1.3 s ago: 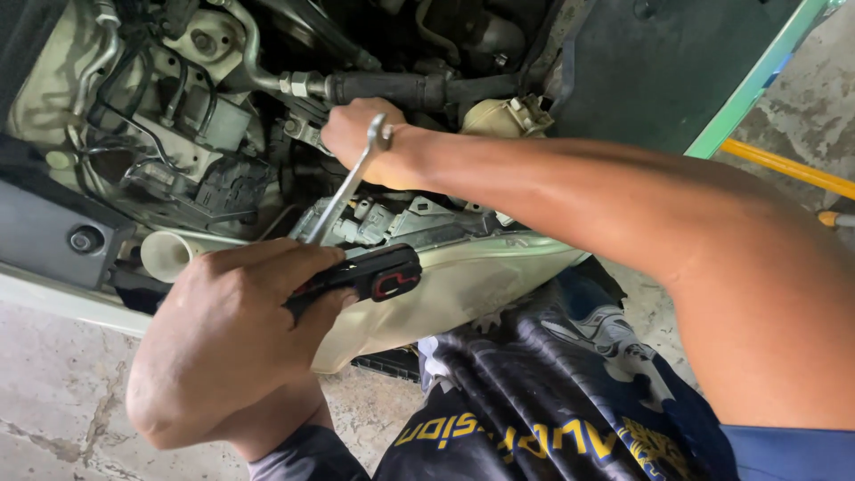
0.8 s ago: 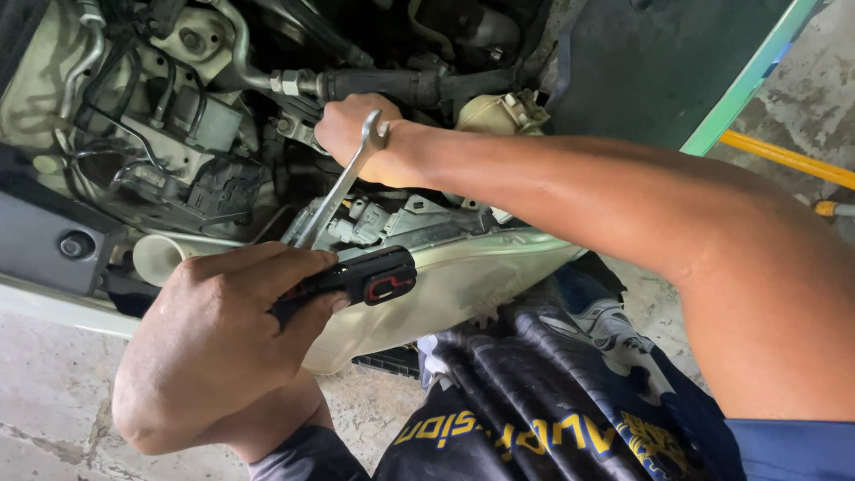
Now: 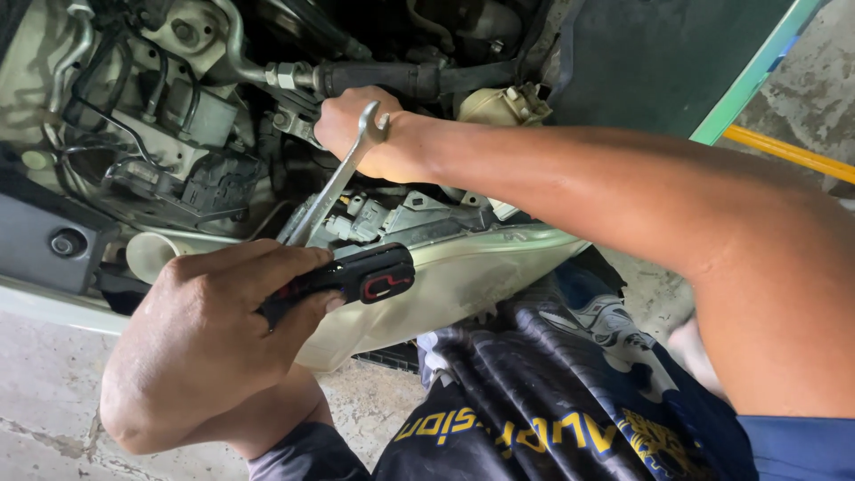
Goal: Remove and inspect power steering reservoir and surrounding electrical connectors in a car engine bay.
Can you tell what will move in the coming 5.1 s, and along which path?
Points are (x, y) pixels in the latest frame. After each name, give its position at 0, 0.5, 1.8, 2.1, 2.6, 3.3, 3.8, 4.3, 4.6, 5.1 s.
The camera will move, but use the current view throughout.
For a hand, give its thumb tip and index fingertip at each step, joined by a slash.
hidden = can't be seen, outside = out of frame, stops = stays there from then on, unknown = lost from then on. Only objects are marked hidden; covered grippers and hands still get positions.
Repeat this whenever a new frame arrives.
silver combination wrench: (330, 191) (330, 191) (222, 151) (196, 127) (161, 16) outside outside outside outside outside
black work light with red hook: (342, 279) (338, 277) (268, 218) (250, 193) (222, 97) outside outside (293, 3) (297, 4) (300, 15)
left hand: (330, 305)/(317, 254) (330, 296)/(317, 244) (233, 249)/(229, 191) (211, 224)/(207, 162) (180, 112)/(182, 54) (207, 7)/outside outside (241, 3)/(261, 1) (243, 5)/outside (236, 19)/outside
right hand: (352, 143)/(352, 146) (364, 148)/(367, 152) (400, 165)/(395, 154) (413, 166)/(407, 146) (385, 170)/(379, 154) (392, 133)/(393, 126) (404, 134)/(411, 128) (411, 131)/(406, 123) (410, 130)/(407, 121) (411, 133)/(413, 128)

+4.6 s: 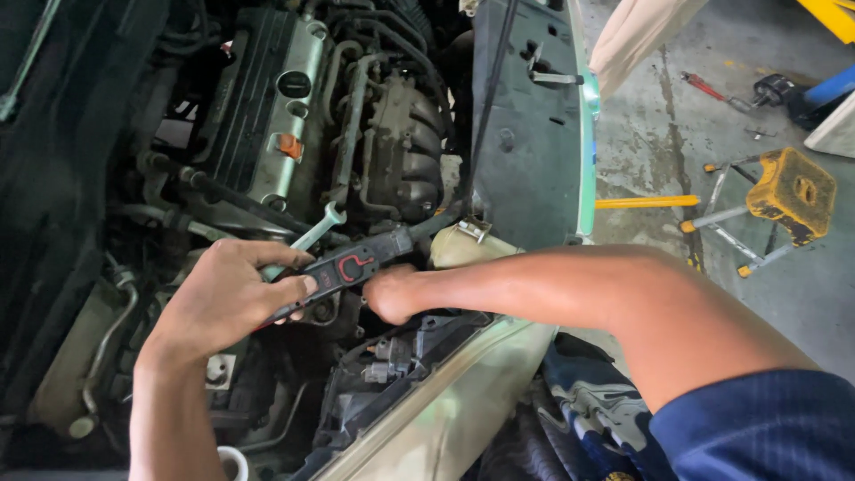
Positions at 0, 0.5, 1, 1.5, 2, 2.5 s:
silver combination wrench: (302, 243) (304, 251) (323, 258) (315, 306) (307, 314) (309, 317)
black work light with red hook: (337, 270) (338, 275) (347, 296) (360, 325) (359, 332) (360, 333)
left hand: (309, 284)/(312, 275) (304, 293)/(307, 275) (323, 304)/(324, 281) (328, 340)/(340, 312) (329, 346)/(338, 314) (329, 348)/(336, 316)
right hand: (397, 313)/(391, 307) (398, 314)/(398, 310) (390, 312)/(388, 305) (391, 328)/(398, 314) stops

